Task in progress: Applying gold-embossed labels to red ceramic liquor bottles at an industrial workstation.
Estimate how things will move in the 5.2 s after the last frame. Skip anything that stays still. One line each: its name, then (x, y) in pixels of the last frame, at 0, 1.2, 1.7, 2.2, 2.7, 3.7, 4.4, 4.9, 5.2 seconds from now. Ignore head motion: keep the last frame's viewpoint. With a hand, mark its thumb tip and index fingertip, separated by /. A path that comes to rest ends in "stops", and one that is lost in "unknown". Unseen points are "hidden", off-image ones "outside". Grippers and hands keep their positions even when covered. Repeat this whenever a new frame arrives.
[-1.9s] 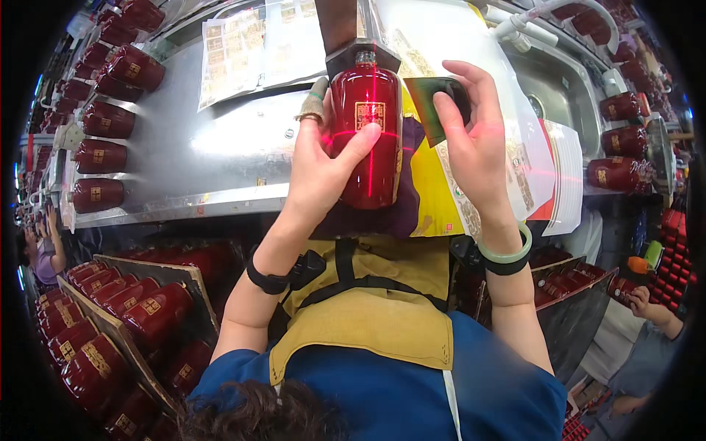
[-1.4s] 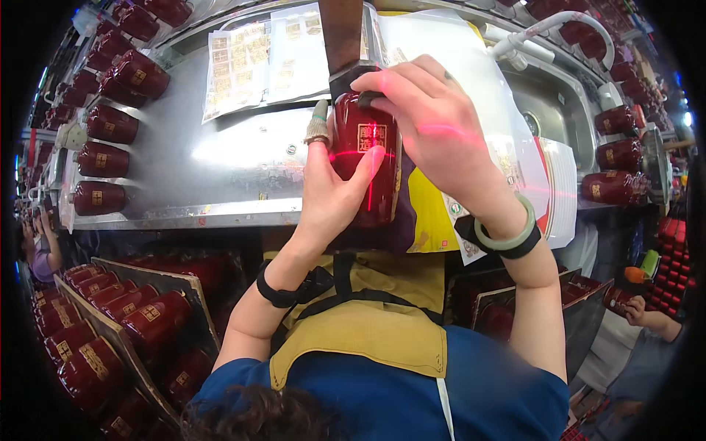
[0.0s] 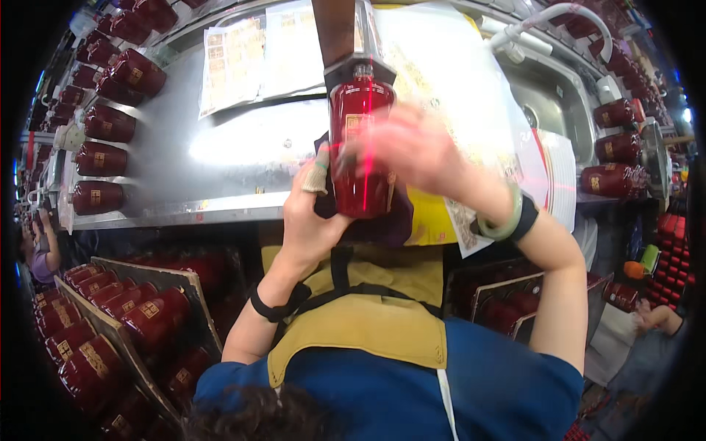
red bottle with gold labels: (362, 146) (365, 144) (363, 146) (363, 141) (369, 140) (123, 98) (119, 101) stops
dark green squeegee card: (351, 152) (385, 115) (360, 142) (381, 217) (479, 173) (498, 140) hidden hidden hidden
plain red bottle: hidden hidden hidden hidden hidden hidden hidden outside (180, 34)
left hand: (362, 208)/(327, 149) (358, 204)/(332, 143) (355, 204)/(321, 141) (361, 213)/(316, 139) (341, 76)/(362, 105) (139, 77)/(111, 103) outside outside (174, 22)/(154, 16)
right hand: (365, 153)/(353, 147) (412, 129)/(398, 120) (384, 152)/(368, 152) (406, 212)/(398, 203) (494, 171)/(493, 148) (511, 131)/(508, 114) outside outside outside

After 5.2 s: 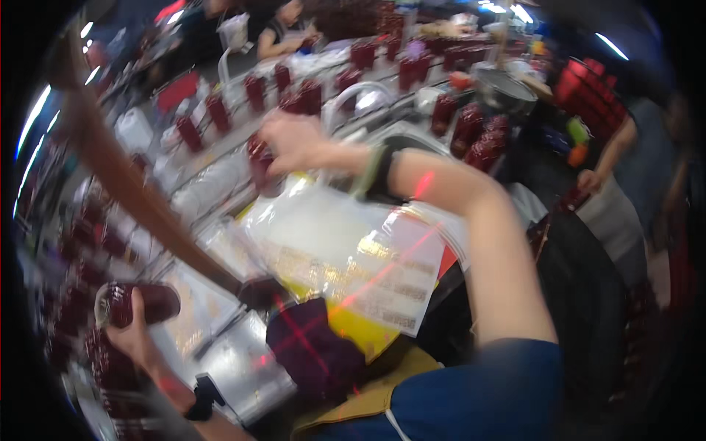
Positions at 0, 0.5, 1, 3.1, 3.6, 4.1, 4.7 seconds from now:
plain red bottle: (141, 303) (173, 370) (194, 363) stops
plain red bottle: (264, 163) (272, 330) (227, 357) (234, 356) stops
plain red bottle: hidden hidden hidden (148, 392) (161, 385) (170, 388) (167, 385)
plain red bottle: hidden hidden hidden hidden (134, 218) (161, 196) (170, 189)
left hand: (129, 292)/(110, 287) (170, 352)/(146, 349) (205, 354)/(178, 341) (150, 388)/(118, 385) (172, 380)/(143, 378) (188, 386)/(153, 382) (187, 382)/(154, 379)
right hand: (274, 171)/(272, 143) (315, 327)/(279, 309) (244, 348)/(220, 343) (146, 356)/(126, 359) (126, 311)/(114, 315) (141, 181)/(134, 175) (139, 175)/(135, 169)

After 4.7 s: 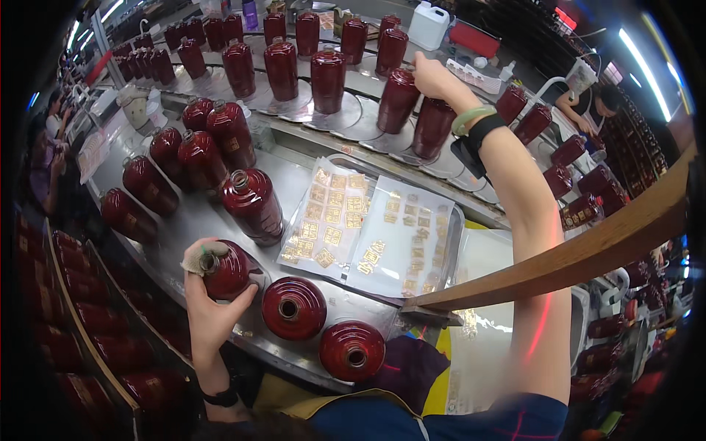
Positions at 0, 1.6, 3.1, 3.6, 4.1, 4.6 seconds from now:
plain red bottle: (352, 349) (352, 349) (352, 349) (352, 349) (368, 362) (416, 375)
plain red bottle: (434, 125) (306, 159) hidden (311, 186) stops
plain red bottle: (398, 101) (274, 172) hidden (286, 214) stops
right hand: (412, 73)/(411, 62) (268, 144)/(267, 136) (496, 433)/(490, 426) (444, 406)/(429, 400) (398, 404)/(429, 367) (384, 417)/(458, 367)

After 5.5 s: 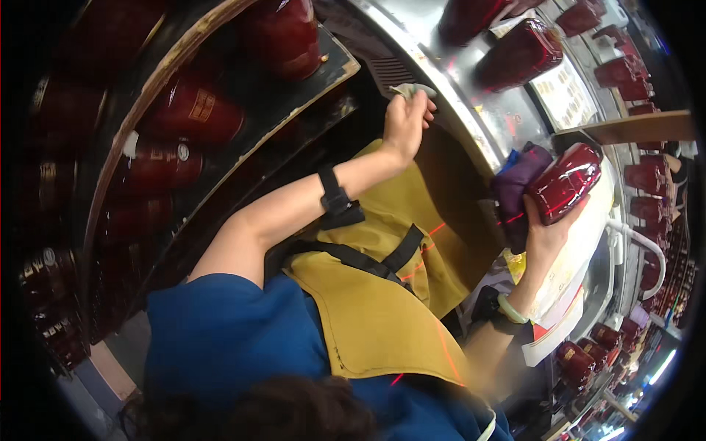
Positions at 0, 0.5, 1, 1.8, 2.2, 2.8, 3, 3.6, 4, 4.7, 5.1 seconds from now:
plain red bottle: (565, 182) (570, 189) (563, 180) (566, 167) stops
left hand: (422, 91)/(430, 100) (389, 91)/(380, 92) (397, 99)/(391, 92) (369, 47)/(372, 47) (370, 24)/(371, 24) (345, 22)/(346, 23) (336, 40)/(338, 41) (295, 50)/(296, 50) (276, 68)/(277, 68) (284, 75)/(284, 75) (281, 62)/(280, 61)
right hand: (529, 195)/(587, 191) (537, 207)/(590, 198) (535, 212)/(587, 201) (443, 211)/(442, 199) (402, 160)/(402, 148) (401, 138)/(403, 133) (409, 125)/(411, 120) (420, 122)/(424, 117) unknown

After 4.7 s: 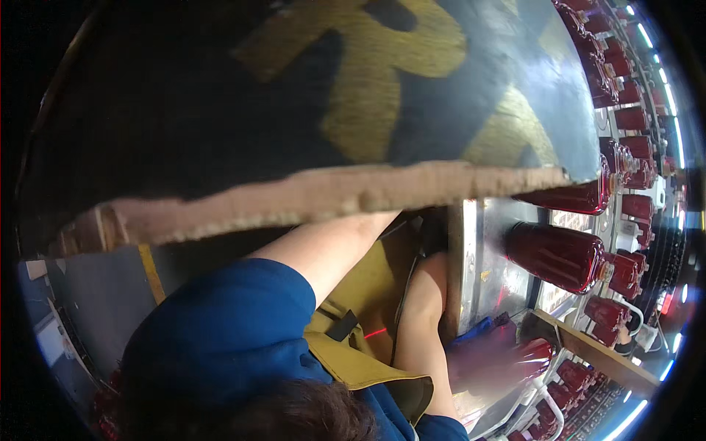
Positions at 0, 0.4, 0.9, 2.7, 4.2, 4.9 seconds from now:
stack of white decal sheets: hidden hidden hidden hidden outside (428, 433)
left hand: (338, 82)/(338, 80) (344, 69)/(344, 65) (349, 69)/(348, 64) (430, 129)/(421, 95) (393, 389)/(473, 281) outside

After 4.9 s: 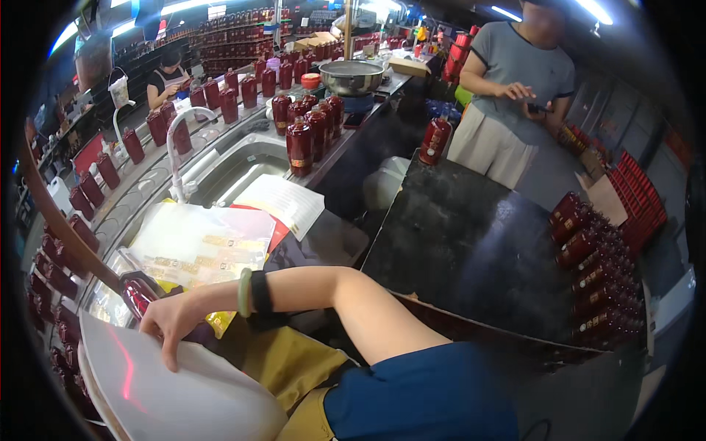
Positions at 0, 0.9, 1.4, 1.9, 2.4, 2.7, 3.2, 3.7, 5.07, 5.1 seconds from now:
stack of white decal sheets: (176, 391) (118, 299) (154, 192) (231, 166) (244, 184) (246, 199) (248, 190) (249, 190) (234, 195) (234, 195)
right hand: (177, 371)/(154, 352) (130, 245)/(117, 216) (165, 146)/(160, 135) (233, 142)/(229, 140) (249, 168)/(240, 161) (250, 181)/(242, 177) (261, 181)/(266, 166) (271, 200)/(272, 188) (248, 210)/(259, 201) (248, 211)/(259, 202)

